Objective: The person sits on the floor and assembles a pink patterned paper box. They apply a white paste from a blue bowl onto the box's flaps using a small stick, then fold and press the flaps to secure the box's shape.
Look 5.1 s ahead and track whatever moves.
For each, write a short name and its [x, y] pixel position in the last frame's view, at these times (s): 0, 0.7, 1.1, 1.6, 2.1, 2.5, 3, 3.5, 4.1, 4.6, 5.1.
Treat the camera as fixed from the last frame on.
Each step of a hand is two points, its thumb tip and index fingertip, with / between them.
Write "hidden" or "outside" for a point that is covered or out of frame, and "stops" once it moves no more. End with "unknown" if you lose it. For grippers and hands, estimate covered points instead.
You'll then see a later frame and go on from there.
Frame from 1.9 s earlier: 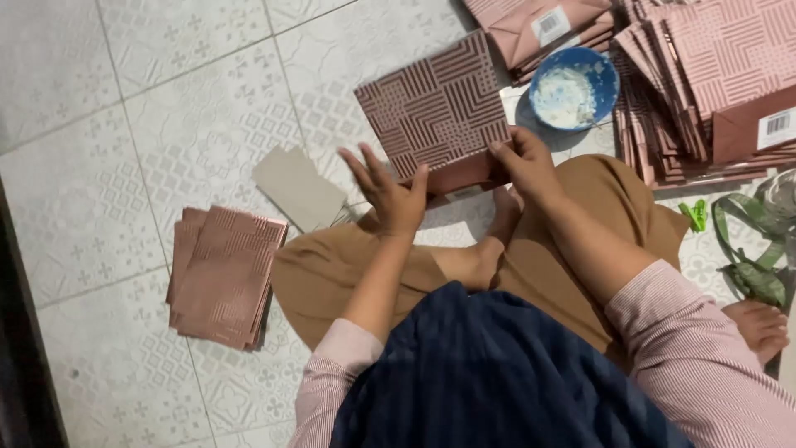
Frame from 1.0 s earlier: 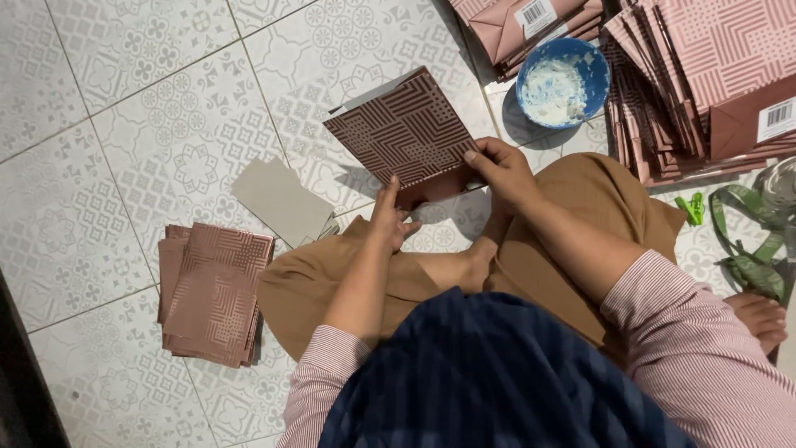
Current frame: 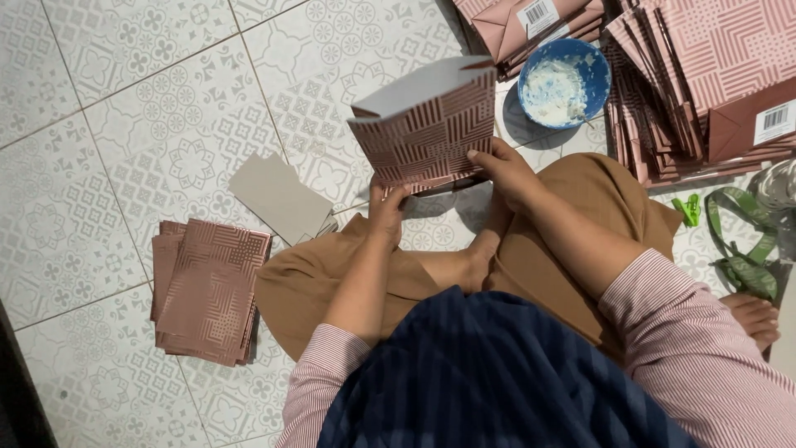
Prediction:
pink patterned paper bag: [425, 128] [438, 117] [447, 114] [448, 114] [439, 122] [437, 121] [433, 124] [432, 125] [442, 114] [432, 107] [418, 112]
left hand: [411, 185]/[388, 171] [414, 190]/[387, 161] [414, 187]/[380, 147] [422, 191]/[390, 153] [426, 191]/[401, 175] [423, 193]/[390, 172] [422, 191]/[393, 173] [421, 189]/[397, 176] [423, 183]/[392, 175] [413, 174]/[383, 154] [402, 168]/[372, 163]
right hand: [467, 151]/[467, 146] [473, 139]/[472, 140] [480, 137]/[479, 143] [486, 133]/[485, 136] [480, 135]/[479, 135] [477, 136]/[477, 137] [474, 140]/[474, 140] [475, 140]/[475, 139] [469, 119]/[478, 113] [461, 120]/[472, 107] [460, 120]/[466, 114]

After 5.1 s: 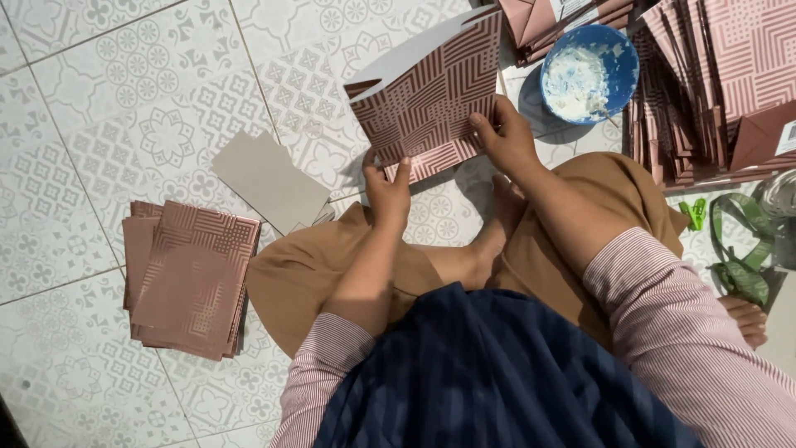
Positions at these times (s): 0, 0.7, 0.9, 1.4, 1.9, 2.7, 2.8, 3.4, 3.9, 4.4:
pink patterned paper bag: [429, 100] [425, 101] [425, 106] [425, 117] [425, 116] [421, 128] stops
left hand: [408, 160]/[374, 152] [394, 152]/[395, 170] [393, 154]/[386, 165] [397, 162]/[383, 165] [415, 181]/[416, 160] [410, 166]/[406, 155] stops
right hand: [475, 111]/[481, 104] [487, 101]/[493, 90] [473, 116]/[487, 98] [473, 120]/[485, 102] [479, 132]/[483, 106] [472, 118]/[479, 110] [472, 120]/[478, 113] [473, 120]/[478, 125] [471, 127]/[476, 121] [470, 129]/[475, 121]

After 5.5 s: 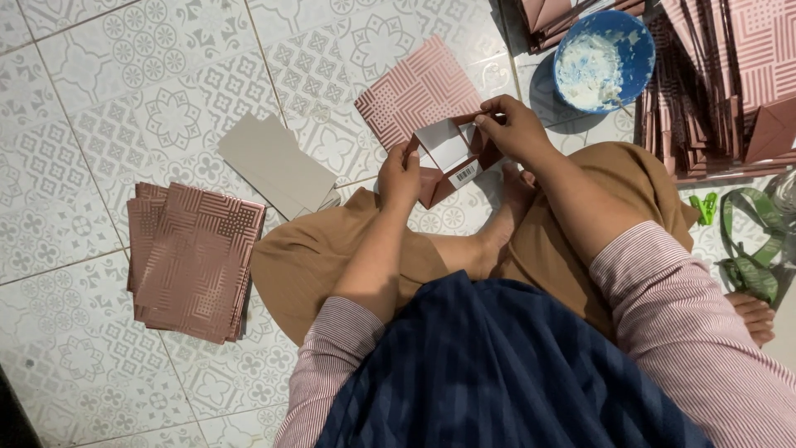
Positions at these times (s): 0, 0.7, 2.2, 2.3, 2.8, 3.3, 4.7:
pink patterned paper bag: [427, 118] [426, 119] [427, 118] [428, 118] [434, 123] [445, 112] [447, 106]
left hand: [415, 153]/[408, 146] [414, 153]/[409, 146] [414, 152]/[409, 145] [415, 153]/[408, 145] [409, 151]/[411, 142] [419, 155]/[417, 145] [432, 177]/[427, 144]
right hand: [479, 118]/[484, 109] [479, 119]/[483, 110] [480, 117]/[483, 110] [484, 117]/[484, 109] [493, 116]/[491, 105] [502, 115]/[500, 112] [638, 70]/[631, 69]

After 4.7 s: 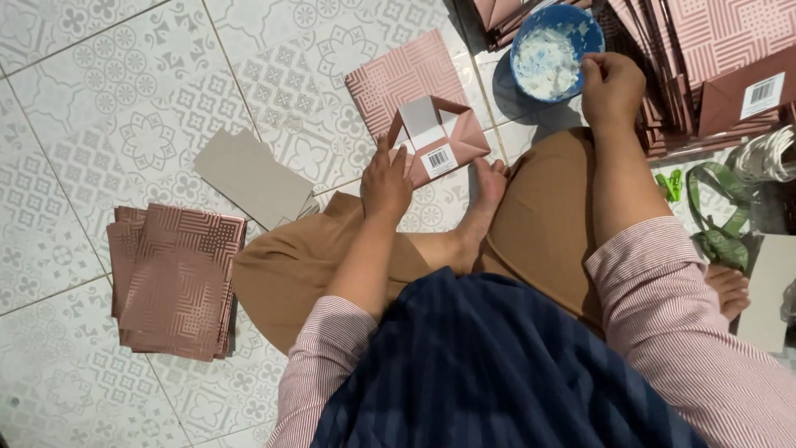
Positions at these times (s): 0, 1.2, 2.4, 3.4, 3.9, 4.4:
small glue stick applicator: [576, 60] [555, 79] [404, 128] [398, 132] [406, 124] [409, 139]
left hand: [409, 178]/[401, 146] [410, 177]/[403, 149] [411, 177]/[403, 147] [410, 187]/[403, 162] stops
right hand: [591, 58]/[585, 58] [566, 65]/[563, 74] [418, 120]/[416, 126] [410, 131]/[410, 132] [420, 127]/[417, 125] [415, 134]/[415, 137]

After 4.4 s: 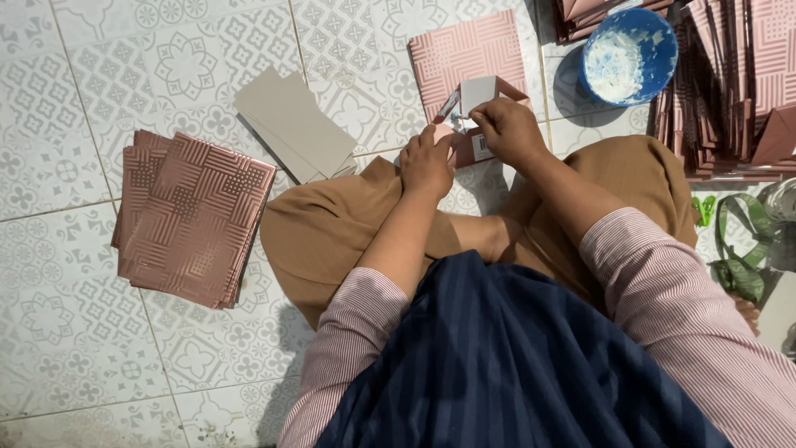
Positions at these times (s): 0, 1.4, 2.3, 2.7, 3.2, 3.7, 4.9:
small glue stick applicator: [465, 117] [455, 113] [474, 83] [477, 86] [476, 90] [470, 96] [639, 67]
right hand: [473, 113]/[471, 117] [469, 110]/[467, 109] [498, 87]/[490, 87] [499, 86]/[492, 89] [497, 91]/[489, 91] [490, 95]/[484, 94] [674, 64]/[663, 76]

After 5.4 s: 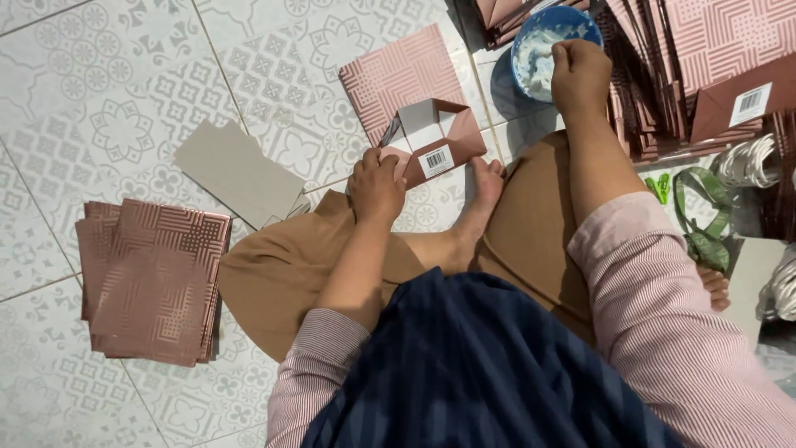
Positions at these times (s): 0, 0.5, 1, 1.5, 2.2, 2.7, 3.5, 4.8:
small glue stick applicator: [547, 53] [564, 50] [460, 112] [443, 96] [443, 99] [451, 103] [449, 116] [467, 106]
left hand: [402, 181]/[397, 161] [413, 176]/[409, 168] [444, 175]/[442, 136] stops
right hand: [562, 44]/[554, 54] [596, 43]/[586, 49] [474, 103]/[472, 104] [459, 98]/[456, 98] [457, 104]/[455, 103] [461, 104]/[460, 105] [458, 105]/[460, 110] [478, 92]/[485, 105]

